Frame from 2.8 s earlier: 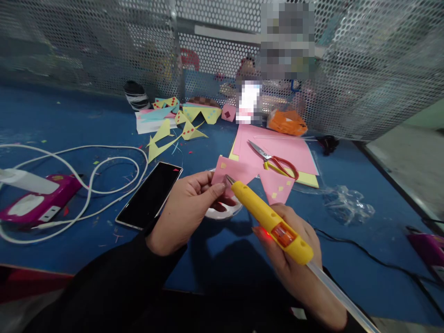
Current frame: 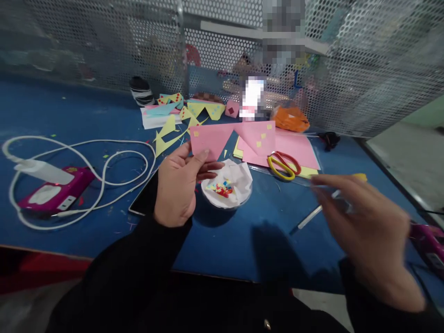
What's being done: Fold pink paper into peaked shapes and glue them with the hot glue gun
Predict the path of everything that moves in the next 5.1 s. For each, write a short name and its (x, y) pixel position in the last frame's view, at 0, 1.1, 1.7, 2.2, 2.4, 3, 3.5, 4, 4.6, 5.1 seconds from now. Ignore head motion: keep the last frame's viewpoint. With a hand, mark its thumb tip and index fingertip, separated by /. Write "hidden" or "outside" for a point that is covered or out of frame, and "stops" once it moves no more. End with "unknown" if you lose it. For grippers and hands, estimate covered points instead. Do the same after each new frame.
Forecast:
pink paper glasses cutout: (233, 137) (225, 131) (225, 133) (228, 133) (228, 136) (255, 173) (265, 175) (266, 173) (256, 169) (259, 168)
left hand: (214, 149)/(210, 146) (206, 147)/(205, 141) (208, 149)/(206, 142) (209, 148)/(208, 145) (210, 150)/(208, 144) (244, 174)/(244, 164) (251, 181)/(243, 163) (254, 182)/(252, 186) (251, 183)/(250, 182) (245, 173)/(242, 174)
right hand: (317, 189)/(309, 180) (216, 185)/(217, 191) (216, 183)/(215, 188) (226, 183)/(225, 185) (229, 181)/(227, 182) (265, 174)/(263, 177) (266, 173)/(266, 178) (266, 172)/(265, 176) (255, 177)/(252, 180) (286, 189)/(279, 186)

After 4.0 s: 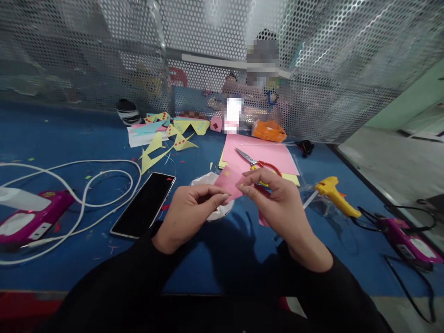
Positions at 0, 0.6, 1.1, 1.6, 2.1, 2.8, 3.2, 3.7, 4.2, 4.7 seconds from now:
pink paper glasses cutout: (243, 185) (234, 182) (236, 180) (234, 175) (232, 176) (231, 176) (232, 176) (232, 174) (230, 173) (228, 171)
left hand: (232, 195)/(232, 198) (230, 195)/(230, 194) (223, 186)/(223, 187) (219, 182)/(220, 183) (220, 182)/(221, 183) (219, 183)/(220, 183) (219, 183)/(220, 183) (217, 180)/(218, 180) (218, 180)/(219, 181) (215, 178)/(215, 178)
right hand: (243, 184)/(242, 188) (233, 189)/(230, 192) (258, 199)/(251, 197) (237, 238)/(235, 238) (229, 248)/(226, 246) (207, 272)/(207, 279) (211, 285)/(205, 280) (218, 306)/(207, 286) (223, 287)/(220, 294) (234, 222)/(231, 227)

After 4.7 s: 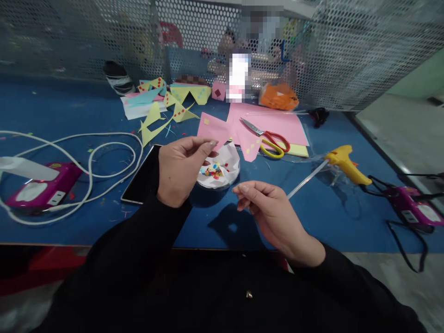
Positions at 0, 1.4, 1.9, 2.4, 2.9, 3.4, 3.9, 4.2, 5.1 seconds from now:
pink paper glasses cutout: (231, 134) (221, 126) (223, 126) (227, 126) (229, 129) (230, 129) (242, 135) (255, 128) (238, 135)
small yellow paper square: (238, 207) (238, 207) (238, 207) hidden hidden hidden (271, 171) hidden hidden
left hand: (217, 143)/(217, 143) (208, 136)/(208, 136) (208, 136)/(208, 136) (213, 137)/(215, 138) (214, 138)/(216, 139) (215, 139)/(216, 139) (223, 143)/(221, 144) (239, 138)/(236, 141) (231, 146)/(231, 149)
right hand: (238, 186)/(235, 191) (224, 160)/(219, 163) (236, 160)/(231, 163) (241, 206)/(239, 207) (242, 206)/(240, 207) (242, 205)/(240, 209) (275, 170)/(273, 173) (261, 116)/(263, 121) (236, 144)/(238, 134)

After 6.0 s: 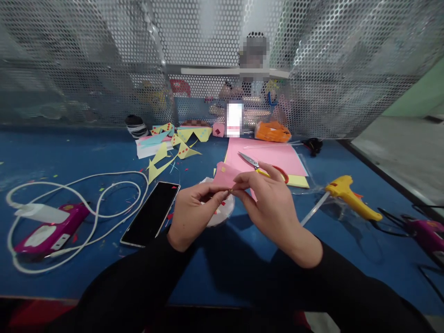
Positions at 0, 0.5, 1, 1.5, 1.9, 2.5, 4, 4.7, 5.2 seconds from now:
pink paper glasses cutout: (234, 179) (236, 181) (236, 181) (237, 181) (245, 187) (241, 190) (236, 189) (243, 195) (242, 196)
right hand: (237, 187)/(234, 185) (238, 187)/(232, 186) (242, 182)/(236, 183) (235, 189)/(234, 192) (245, 181)/(245, 186) (242, 184)/(241, 189) (231, 187)/(234, 191) (241, 183)/(240, 179) (241, 183)/(241, 182)

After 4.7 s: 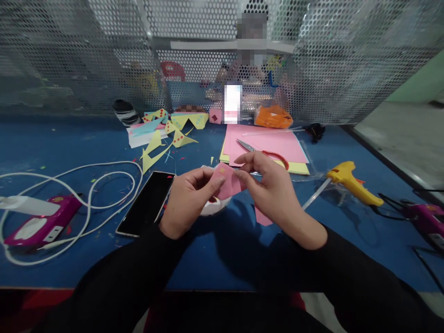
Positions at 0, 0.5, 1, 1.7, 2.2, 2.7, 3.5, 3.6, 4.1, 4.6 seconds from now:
pink paper glasses cutout: (240, 183) (240, 184) (240, 184) (239, 185) (239, 184) (247, 177) (245, 170) (244, 169) (246, 166) (243, 165)
yellow hot glue gun: (352, 182) (352, 182) (352, 182) (352, 182) (352, 182) (352, 182) (347, 176) (349, 176) (398, 170) (263, 211)
small yellow paper square: hidden (222, 178) (221, 180) (222, 180) (221, 180) (219, 169) (215, 166) stops
right hand: (239, 170)/(237, 166) (239, 170)/(239, 169) (239, 171)/(238, 171) (239, 171)/(238, 171) (238, 171)/(236, 168) (290, 149)/(283, 136) (341, 185)/(351, 189) (342, 183)/(355, 189) (357, 174)/(348, 169) (252, 217)/(248, 211)

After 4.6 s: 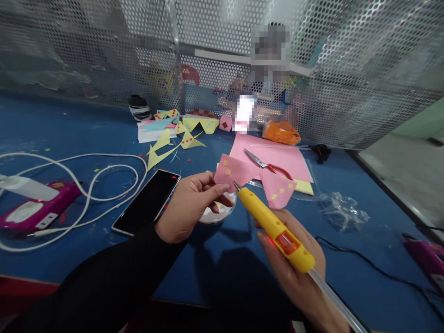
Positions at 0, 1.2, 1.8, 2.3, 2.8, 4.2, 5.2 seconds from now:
pink paper glasses cutout: (256, 178) (256, 177) (256, 178) (257, 177) (256, 178) (254, 176) (250, 170)
yellow hot glue gun: (275, 228) (272, 225) (273, 225) (273, 224) (273, 225) (272, 225) (373, 194)
left hand: (237, 186)/(233, 190) (237, 185)/(235, 188) (236, 186)/(235, 188) (236, 186)/(235, 188) (237, 186)/(235, 187) (238, 185)/(236, 187) (233, 179)/(227, 182)
right hand: (259, 232)/(257, 226) (257, 228)/(260, 227) (256, 229)/(260, 227) (256, 229)/(262, 229) (256, 229)/(263, 229) (257, 227)/(262, 230) (354, 202)/(344, 201)

